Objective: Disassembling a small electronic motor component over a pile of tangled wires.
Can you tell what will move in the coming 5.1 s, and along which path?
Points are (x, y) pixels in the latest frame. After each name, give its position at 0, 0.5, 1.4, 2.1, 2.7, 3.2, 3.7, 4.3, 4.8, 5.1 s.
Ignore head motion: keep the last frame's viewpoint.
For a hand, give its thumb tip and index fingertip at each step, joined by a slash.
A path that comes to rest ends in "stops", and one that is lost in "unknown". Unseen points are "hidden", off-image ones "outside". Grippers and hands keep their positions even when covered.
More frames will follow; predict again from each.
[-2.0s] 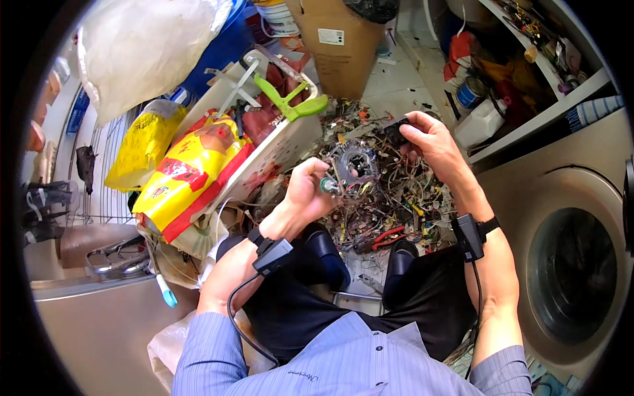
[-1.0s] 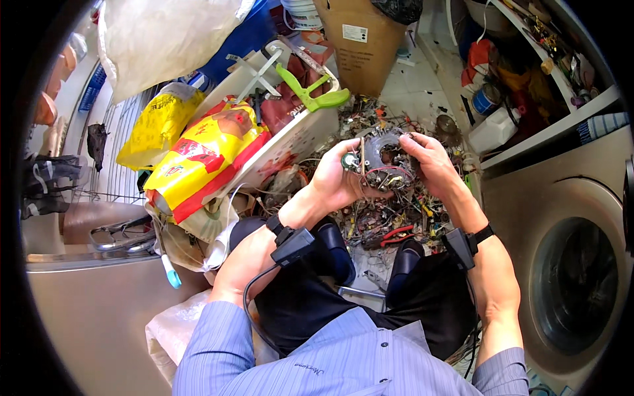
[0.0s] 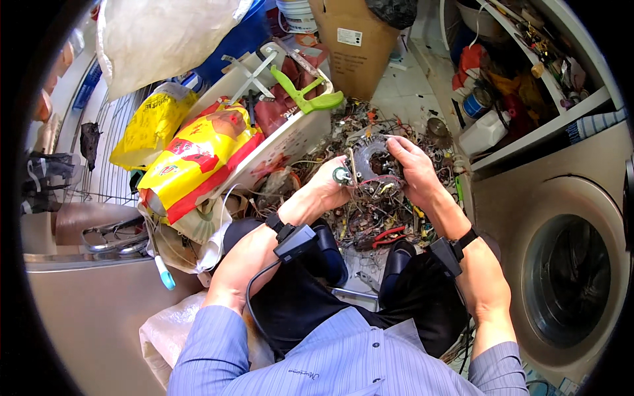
round grey motor assembly: (376, 165) (376, 162) (379, 170) (374, 168) (376, 171) (385, 161) (404, 156) (406, 163) (398, 151) (385, 156)
small green round component: (341, 175) (347, 184) (363, 198) (351, 192) (354, 194) (360, 153) (370, 144) (383, 133) (368, 160) (352, 170)
thin brass rod: (353, 166) (356, 173) hidden (358, 179) (362, 183) (373, 146) hidden hidden (381, 154) (364, 162)
left hand: (359, 157)/(371, 155) (365, 165)/(375, 162) (373, 169)/(381, 165) (364, 163)/(375, 165) (367, 166)/(379, 168) (355, 158)/(363, 157) (350, 213)/(352, 214) (355, 263)/(356, 264) (352, 177)/(367, 193) (335, 137)/(364, 150)
right hand: (390, 140)/(379, 139) (388, 172)/(379, 134) (391, 168)/(383, 138) (380, 173)/(376, 150) (386, 172)/(384, 152) (384, 157)/(380, 143) (399, 144)/(393, 136) (408, 152)/(403, 143) (403, 156)/(402, 142) (392, 156)/(394, 134)

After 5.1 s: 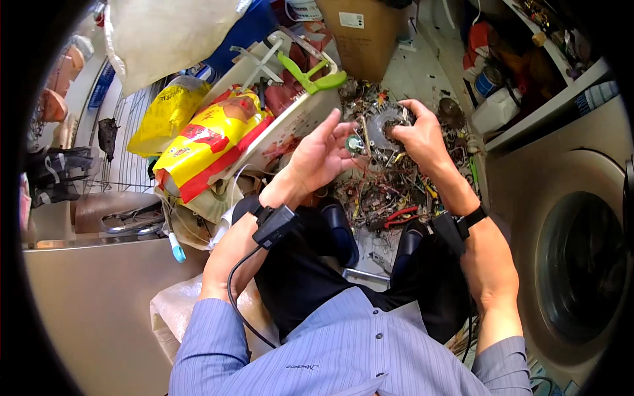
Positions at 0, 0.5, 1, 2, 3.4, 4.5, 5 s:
small green round component: (354, 144) (374, 123) (353, 131) (342, 125) hidden (344, 147) hidden
thin brass rod: (366, 136) (385, 117) (373, 125) (385, 125) (385, 125) (379, 130) (377, 133)
left hand: (333, 112)/(364, 124) (337, 118)/(340, 114) (358, 143)/(356, 122) (331, 123)/(342, 111) (345, 131)/(354, 120) (346, 128)/(350, 131) (350, 133)/(359, 128)
right hand: (392, 129)/(395, 108) (379, 127)/(374, 115) (386, 132)/(383, 118) (394, 129)/(392, 116) (394, 131)/(392, 116) (390, 135)/(388, 122) (391, 137)/(389, 121)

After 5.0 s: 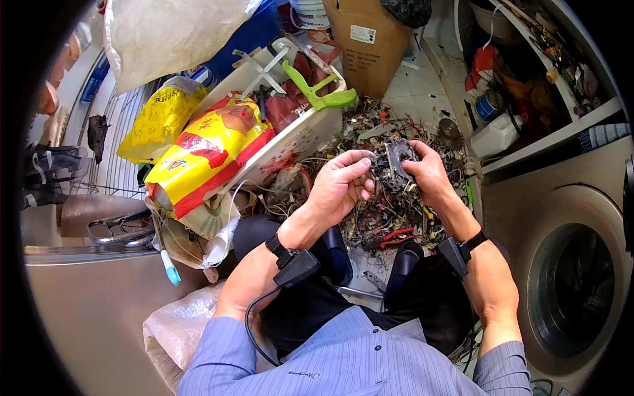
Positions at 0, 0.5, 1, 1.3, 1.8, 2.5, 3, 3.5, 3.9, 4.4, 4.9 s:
round grey motor assembly: (393, 165) (396, 163) (402, 158) (400, 157) (396, 152) (409, 158) (419, 147) (421, 150) (426, 146) (416, 154) (402, 165)
thin brass rod: (388, 160) (393, 154) (398, 147) (399, 147) (389, 142) (411, 139) (423, 127) (419, 134) (409, 139) (393, 171) (381, 203)
left hand: (364, 160)/(372, 155) (365, 160)/(370, 151) (336, 151)/(336, 142) (289, 141)/(292, 138) (314, 132)/(312, 123) (384, 161)/(390, 150) (381, 158)/(389, 154) (408, 167)/(404, 176) (388, 136)/(397, 146) (400, 152)/(394, 142) (405, 173)/(405, 173)
right hand: (401, 164)/(398, 147) (401, 162)/(399, 147) (406, 157)/(403, 145) (405, 157)/(403, 145) (402, 153)/(402, 141) (408, 151)/(403, 143) (421, 141)/(414, 134) (427, 148)/(429, 133) (428, 151)/(431, 132) (422, 157)/(424, 135) (404, 178)/(402, 149)

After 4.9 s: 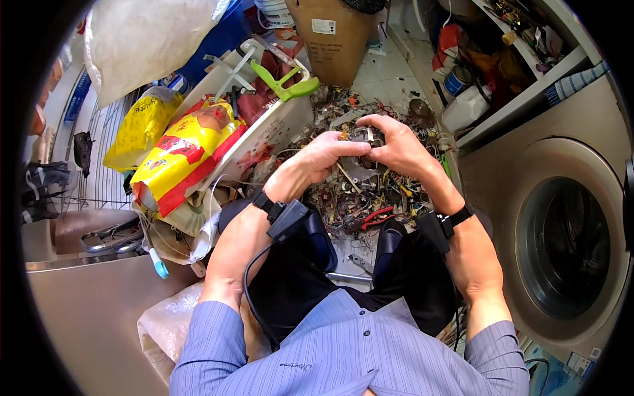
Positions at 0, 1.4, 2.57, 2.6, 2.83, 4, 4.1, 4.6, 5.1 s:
round grey motor assembly: (364, 139) (337, 122) (358, 101) (360, 99) (363, 98) (339, 105) (351, 105) (371, 108) (370, 112)
thin brass rod: (348, 177) (337, 151) (429, 131) (432, 132) (433, 136) (424, 266) (427, 267) hidden hidden
left hand: (367, 145)/(368, 146) (330, 115)/(338, 109) (343, 91)/(355, 89) (343, 90)/(355, 87) (346, 89)/(358, 86) (325, 93)/(331, 92) (337, 92)/(342, 90) (357, 92)/(364, 92) (348, 96)/(369, 89)
right hand: (367, 151)/(363, 125) (352, 154)/(361, 155) (442, 148)/(429, 147) (445, 149)/(432, 149) (446, 154)/(433, 151) (424, 272)/(423, 274) (426, 273)/(425, 275) (437, 246)/(433, 250) (439, 105)/(434, 115)

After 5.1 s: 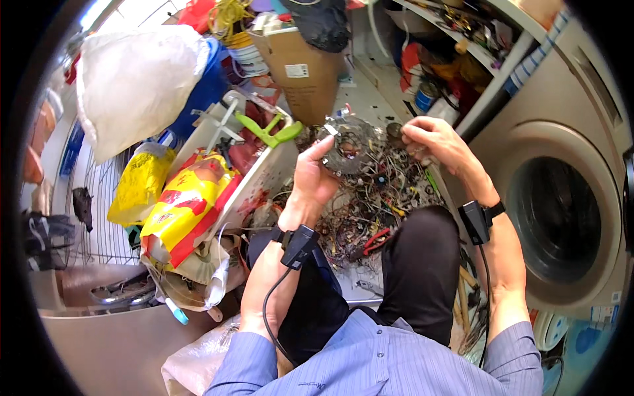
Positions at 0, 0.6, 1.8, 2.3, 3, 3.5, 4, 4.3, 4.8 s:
round grey motor assembly: (351, 147) (313, 159) (313, 157) (301, 154) stops
small silver metal piece: hidden (326, 143) (366, 138) hidden hidden hidden hidden hidden hidden
left hand: (329, 136)/(346, 126) (310, 171)/(306, 148) (309, 161)/(304, 145) (275, 147)/(286, 145) (272, 146)/(285, 139) (277, 146)/(291, 143) (275, 149)/(289, 143) stops
right hand: (408, 127)/(406, 136) (339, 113)/(324, 127) (370, 137)/(364, 129) (368, 251)/(366, 249) (342, 155)/(338, 155) (332, 154)/(334, 157) (327, 162)/(330, 153) (327, 165)/(334, 161) (331, 160)/(335, 157)

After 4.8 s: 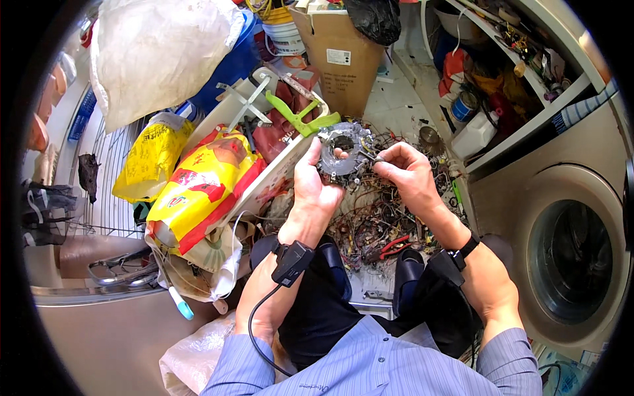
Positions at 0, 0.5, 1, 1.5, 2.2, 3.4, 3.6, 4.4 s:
round grey motor assembly: (345, 152) (341, 150) (346, 152) (346, 153) (338, 146) (357, 151) (369, 156) (358, 161)
short thin metal pin: (368, 155) (371, 153) (370, 156) (370, 158) hidden (458, 255) hidden hidden
left hand: (311, 139)/(330, 134) (310, 137)/(327, 133) (315, 139)/(332, 136) (315, 140)/(330, 137) (307, 135)/(322, 131) (335, 131)/(346, 134) (353, 135)/(361, 135) (360, 187)/(355, 148)
right hand: (377, 165)/(382, 162) (388, 157)/(386, 156) (374, 168)/(378, 167) (380, 163)/(379, 160) (402, 161)/(392, 147) (469, 262)/(465, 264) (470, 236)/(465, 237) (365, 187)/(365, 156)

